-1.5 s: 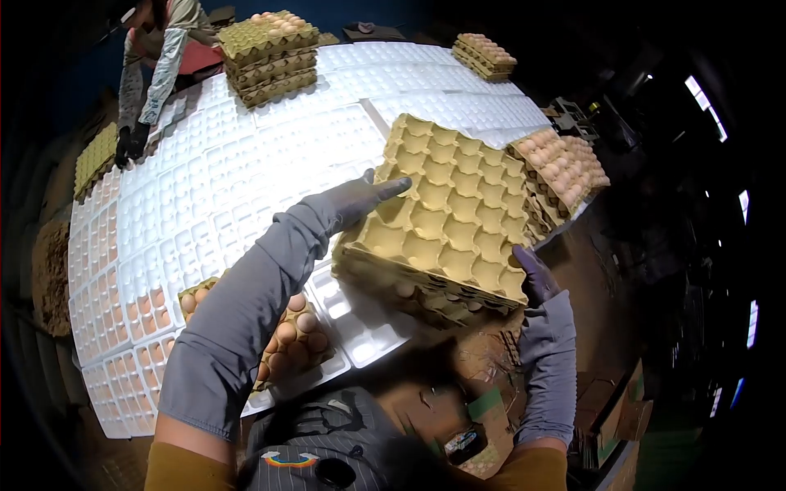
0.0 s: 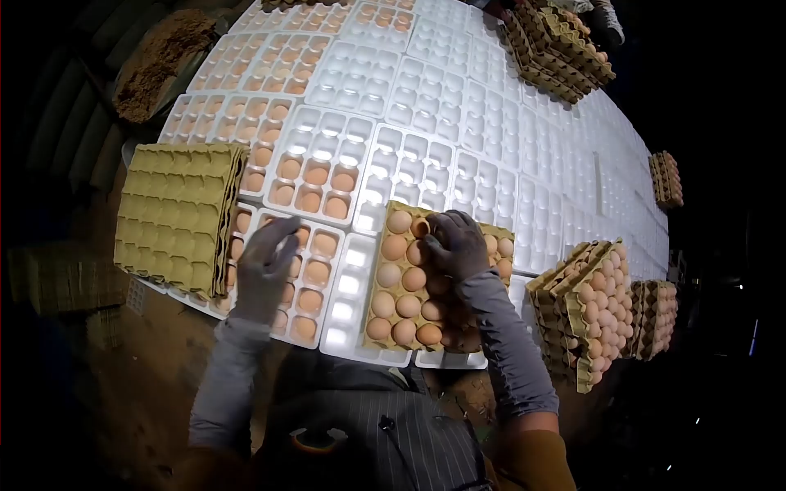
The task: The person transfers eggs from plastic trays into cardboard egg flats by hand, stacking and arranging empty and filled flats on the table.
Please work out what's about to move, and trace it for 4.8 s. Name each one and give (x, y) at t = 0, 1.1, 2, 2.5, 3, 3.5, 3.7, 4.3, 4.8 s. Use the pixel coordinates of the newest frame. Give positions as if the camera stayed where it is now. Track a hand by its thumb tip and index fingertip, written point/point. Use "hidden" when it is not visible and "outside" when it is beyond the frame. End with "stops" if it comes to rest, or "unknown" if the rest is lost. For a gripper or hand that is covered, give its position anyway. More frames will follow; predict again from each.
handful of brown eggs: hidden (382, 235) (304, 199) (302, 138) (311, 132) stops
handful of brown eggs: (421, 228) (418, 251) (415, 232) (381, 181) (354, 142) stops
handful of brown eggs: hidden hidden hidden hidden hidden hidden (467, 210) (473, 245) (490, 237)
handful of brown eggs: hidden hidden hidden hidden hidden (508, 238) (518, 242) (547, 256) (510, 240)
left hand: (290, 242)/(286, 218) (393, 254)/(390, 230) (318, 207)/(300, 185) (315, 121)/(315, 111) (352, 113)/(353, 89) (453, 246)/(463, 226) (453, 202)/(456, 203) (475, 247)/(475, 239) (493, 248)/(489, 234)
right hand: (427, 242)/(429, 219) (428, 252)/(426, 240) (411, 258)/(413, 224) (322, 156)/(317, 143) (404, 183)/(404, 162) (509, 240)/(505, 224) (468, 270)/(467, 248) (558, 262)/(553, 234) (501, 255)/(504, 236)

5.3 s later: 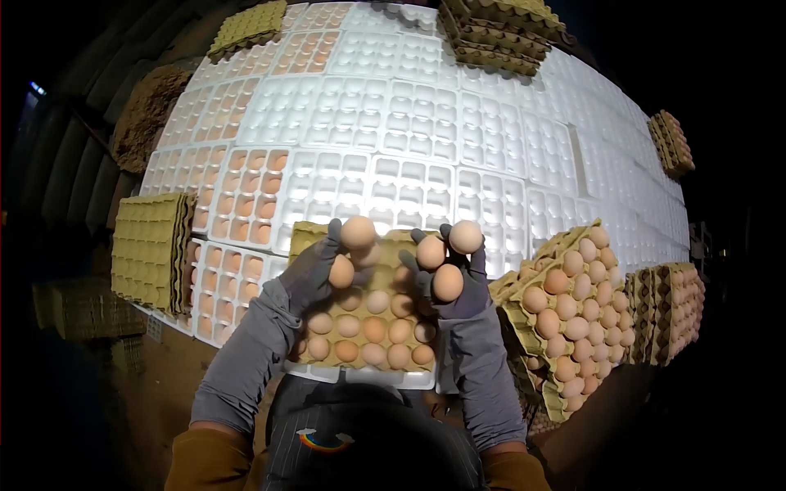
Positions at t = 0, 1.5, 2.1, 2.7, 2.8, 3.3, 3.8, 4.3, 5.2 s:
handful of brown eggs: (354, 249) hidden (258, 126) (258, 126) (258, 126) (258, 126) (258, 126) (258, 126) hidden
handful of brown eggs: (448, 255) (287, 127) (287, 127) (287, 127) (287, 127) (287, 127) (287, 127) hidden hidden
handful of brown eggs: hidden hidden (345, 292) (406, 277) (407, 275) (400, 286) (382, 285) (309, 114) (322, 128)
handful of brown eggs: hidden hidden hidden (457, 303) (453, 290) (460, 330) (444, 308) (371, 117) (360, 131)
left hand: (345, 229)/(371, 240) (268, 98)/(266, 82) (344, 295)/(350, 272) (408, 285)/(404, 267) (408, 284)/(402, 267) (399, 314)/(404, 296) (376, 292)/(372, 275) (316, 118)/(313, 107) (285, 234)/(292, 218)
right hand: (432, 256)/(435, 230) (361, 194)/(362, 181) (435, 282)/(440, 265) (461, 306)/(456, 280) (434, 311)/(441, 286) (488, 314)/(453, 310) (466, 295)/(430, 289) (360, 123)/(369, 110) (354, 301)/(353, 282)

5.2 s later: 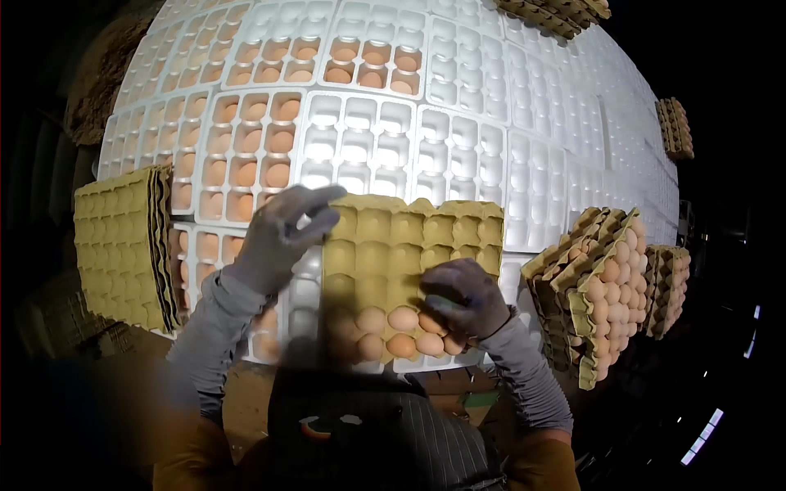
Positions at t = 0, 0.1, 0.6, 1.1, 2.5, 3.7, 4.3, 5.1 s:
handful of brown eggs: hidden hidden (340, 327) (335, 338) (325, 123) (327, 129) stops
handful of brown eggs: hidden hidden (367, 294) (371, 309) (364, 120) (379, 131) stops
handful of brown eggs: hidden hidden hidden hidden hidden (430, 315) (422, 327) (444, 260)
handful of brown eggs: hidden hidden hidden hidden hidden (494, 318) (461, 302) (509, 289)
left hand: (330, 223)/(338, 199) (333, 309)/(342, 292) (346, 339)/(349, 313) (346, 364)/(333, 338) (336, 147)/(330, 118) (445, 333)/(456, 311) (437, 357)/(433, 333) (468, 308)/(483, 276)
right hand: (429, 303)/(428, 281) (410, 338)/(406, 318) (368, 331)/(372, 307) (375, 340)/(376, 322) (355, 125)/(354, 100) (511, 326)/(502, 303) (468, 324)/(468, 299) (502, 323)/(525, 297)

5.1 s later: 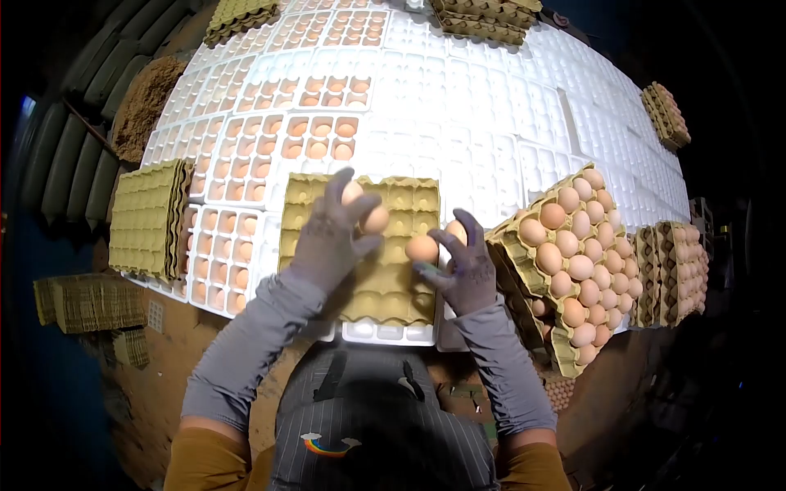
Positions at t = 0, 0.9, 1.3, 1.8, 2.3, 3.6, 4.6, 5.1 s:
yellow cardboard egg flat: (362, 248) (362, 248) (359, 248) (172, 206) (153, 220) (160, 216) stops
handful of brown eggs: (362, 209) (389, 145) (380, 140) (380, 140) (380, 140) (380, 140) hidden hidden
handful of brown eggs: (437, 243) (428, 142) (424, 147) (424, 147) (424, 147) (424, 147) hidden hidden
handful of brown eggs: hidden hidden hidden hidden hidden (603, 165) (561, 183) (626, 205)
left hand: (376, 241)/(373, 200) (407, 119)/(414, 93) (289, 258)/(280, 255) (173, 283)/(139, 280) (154, 258)/(154, 259) (549, 233)/(547, 209) (572, 242)/(566, 224) (556, 265)/(546, 249)
right hand: (420, 264)/(435, 232) (431, 129)/(439, 104) (423, 271)/(444, 243) (217, 295)/(236, 238) (284, 315)/(296, 274) (615, 165)/(609, 151) (578, 206)/(576, 192) (650, 201)/(626, 192)

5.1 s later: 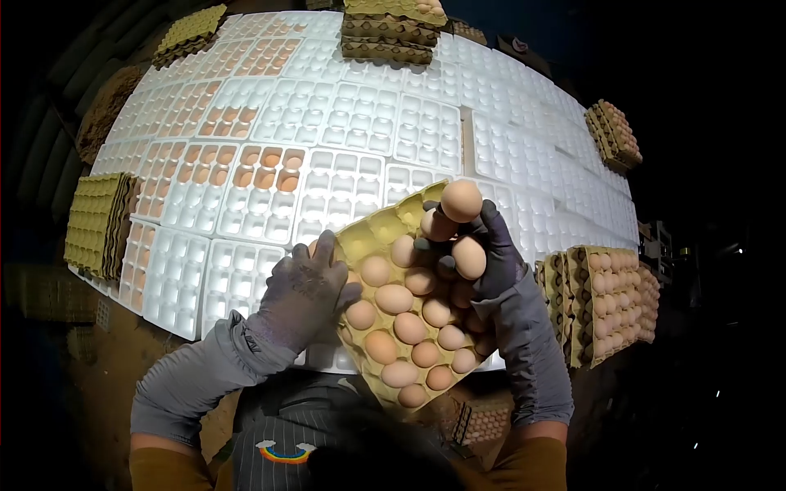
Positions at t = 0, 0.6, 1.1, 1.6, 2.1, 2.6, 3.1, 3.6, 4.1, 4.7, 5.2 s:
stack of cardboard flats with eggs: (411, 307) (411, 307) (411, 307) (411, 307) (412, 295) (413, 294) (402, 293) stops
handful of brown eggs: (322, 252) (206, 227) (176, 199) (180, 205) (180, 205) (180, 205) (180, 205) hidden hidden hidden hidden
handful of brown eggs: (456, 226) (269, 262) (197, 194) (207, 210) (207, 210) (207, 210) (207, 210) hidden hidden hidden hidden
handful of brown eggs: hidden hidden hidden hidden hidden hidden hidden hidden hidden (332, 285) (327, 313)
handful of brown eggs: hidden hidden hidden hidden hidden hidden hidden (385, 241) (402, 231) (379, 266) (379, 295)
left hand: (350, 293)/(338, 275) (180, 228)/(193, 215) (171, 212)/(171, 197) (189, 198)/(184, 176) (332, 323)/(345, 325) (350, 312)/(367, 301) (340, 255)/(352, 256) (357, 282)/(367, 246) (336, 275)/(326, 242) (342, 313)/(341, 285) (319, 336)/(329, 313)
right hand: (464, 219)/(443, 209) (231, 235)/(241, 231) (188, 205)/(186, 189) (186, 238)/(184, 212) (527, 259)/(514, 253) (474, 254)/(461, 260) (462, 306)/(446, 305) (385, 249)/(382, 217) (405, 214)/(403, 192) (378, 277)/(394, 263) (387, 306)/(396, 285)

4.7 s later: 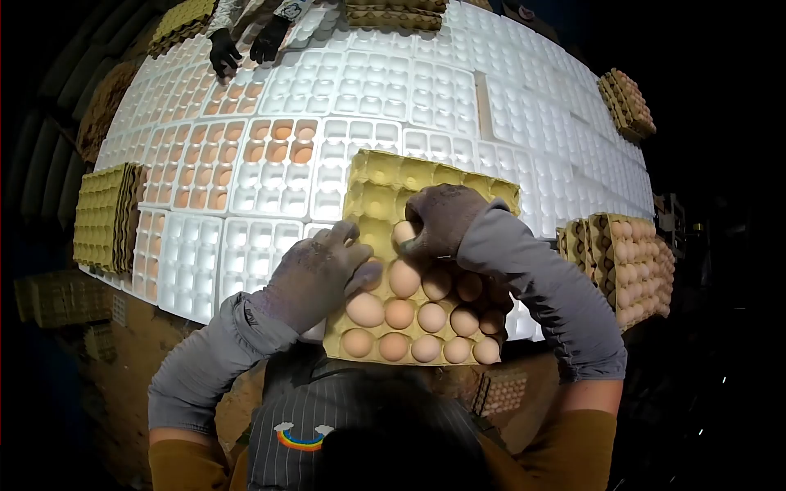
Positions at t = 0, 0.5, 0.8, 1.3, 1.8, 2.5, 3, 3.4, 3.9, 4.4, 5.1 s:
handful of brown eggs: (356, 255) (352, 285) (323, 307) (171, 224) (179, 239) stops
handful of brown eggs: (408, 232) (411, 260) (408, 261) (224, 256) (198, 233) hidden hidden hidden (208, 244) stops
handful of brown eggs: hidden hidden hidden hidden hidden hidden hidden hidden (452, 211) (443, 213) (221, 338)
handful of brown eggs: hidden hidden hidden hidden hidden hidden hidden hidden (537, 319) (482, 210) (301, 358)
left hand: (369, 284)/(367, 255) (346, 311)/(356, 285) (319, 344)/(305, 298) (170, 239)/(164, 220) (166, 251)/(160, 228) (360, 344)/(378, 324) (366, 351)/(370, 322) (425, 230)/(427, 216) (461, 220)/(453, 192) (446, 240)/(455, 217) (218, 355)/(229, 334)
right hand: (407, 245)/(421, 229) (416, 275)/(424, 252) (401, 290)/(395, 261) (198, 277)/(194, 245) (183, 245)/(178, 225) (316, 382)/(317, 370) (389, 315)/(396, 300) (391, 329)/(397, 314) (553, 330)/(534, 283) (480, 221)/(486, 210) (298, 379)/(292, 350)

